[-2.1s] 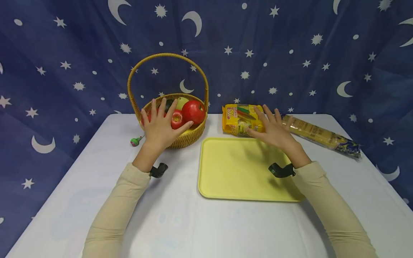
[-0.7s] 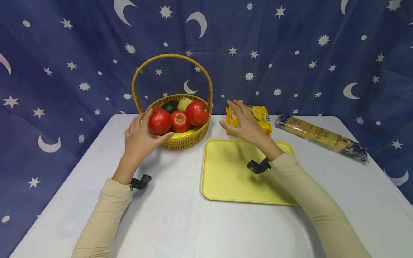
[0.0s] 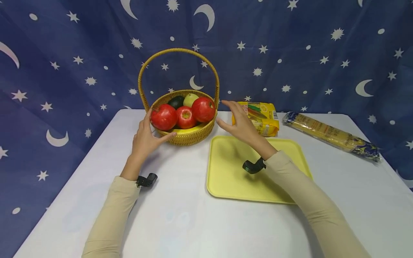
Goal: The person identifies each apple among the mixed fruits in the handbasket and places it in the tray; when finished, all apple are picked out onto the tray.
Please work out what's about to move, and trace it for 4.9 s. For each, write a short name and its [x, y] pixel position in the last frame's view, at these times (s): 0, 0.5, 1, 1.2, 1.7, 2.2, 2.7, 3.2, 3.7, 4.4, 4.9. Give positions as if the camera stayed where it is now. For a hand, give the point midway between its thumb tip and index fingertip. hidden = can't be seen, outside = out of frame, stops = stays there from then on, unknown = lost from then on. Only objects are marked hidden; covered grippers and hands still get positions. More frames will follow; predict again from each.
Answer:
right hand: [218, 111] [212, 111] [206, 109] [206, 109] [204, 107] [202, 105] [202, 106] [203, 107] [204, 108] [208, 107] [208, 109]

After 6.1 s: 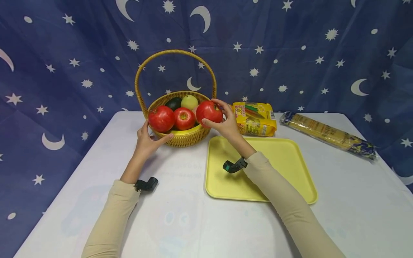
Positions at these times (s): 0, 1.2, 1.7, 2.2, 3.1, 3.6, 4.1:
red apple: [209, 114] [216, 120] [218, 126] [219, 130] [220, 137] stops
right hand: [208, 109] [214, 116] [215, 123] [217, 127] [217, 134] stops

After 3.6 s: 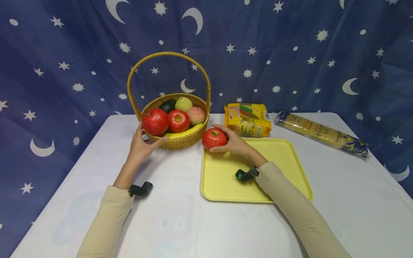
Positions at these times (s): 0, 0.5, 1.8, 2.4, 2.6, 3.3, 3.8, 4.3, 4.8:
right hand: [211, 136] [212, 135] [212, 135] [212, 130] [211, 130] [205, 132] [195, 131] [185, 128] [176, 127]

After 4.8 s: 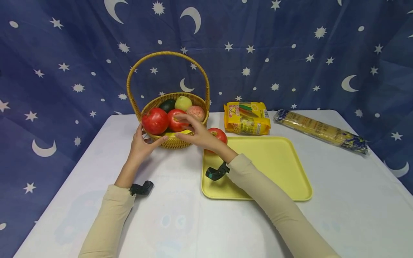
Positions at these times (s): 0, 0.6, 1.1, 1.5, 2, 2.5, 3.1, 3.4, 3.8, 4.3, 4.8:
red apple: [155, 121] [155, 121] [155, 121] [155, 121] [156, 121] [157, 122] [157, 122] [159, 122] [160, 122] [162, 122] [165, 122]
right hand: [175, 126] [170, 121] [164, 118] [159, 116] [154, 118] [154, 118] [156, 120] [159, 122] [159, 120] stops

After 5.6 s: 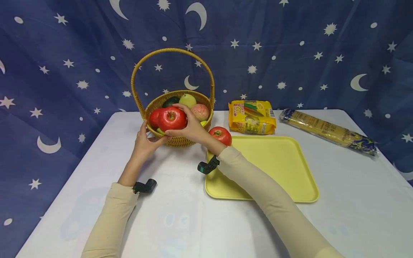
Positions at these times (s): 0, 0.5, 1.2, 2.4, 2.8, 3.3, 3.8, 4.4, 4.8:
red apple: [172, 120] [177, 122] [181, 121] [191, 121] [197, 121] [206, 119] [213, 119] [225, 121] [230, 121]
right hand: [169, 117] [174, 119] [178, 119] [190, 118] [196, 118] [205, 115] [211, 116] [223, 118] [229, 117]

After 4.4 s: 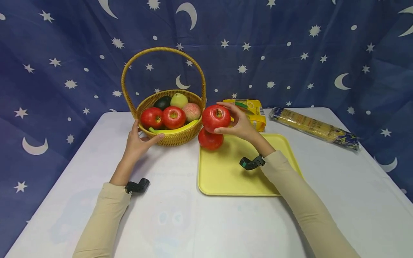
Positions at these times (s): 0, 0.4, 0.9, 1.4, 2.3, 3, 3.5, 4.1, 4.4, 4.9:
red apple: [216, 119] [221, 119] [227, 122] [234, 125] [238, 132] [238, 138] stops
right hand: [215, 116] [220, 116] [225, 119] [234, 122] [237, 129] [237, 134] stops

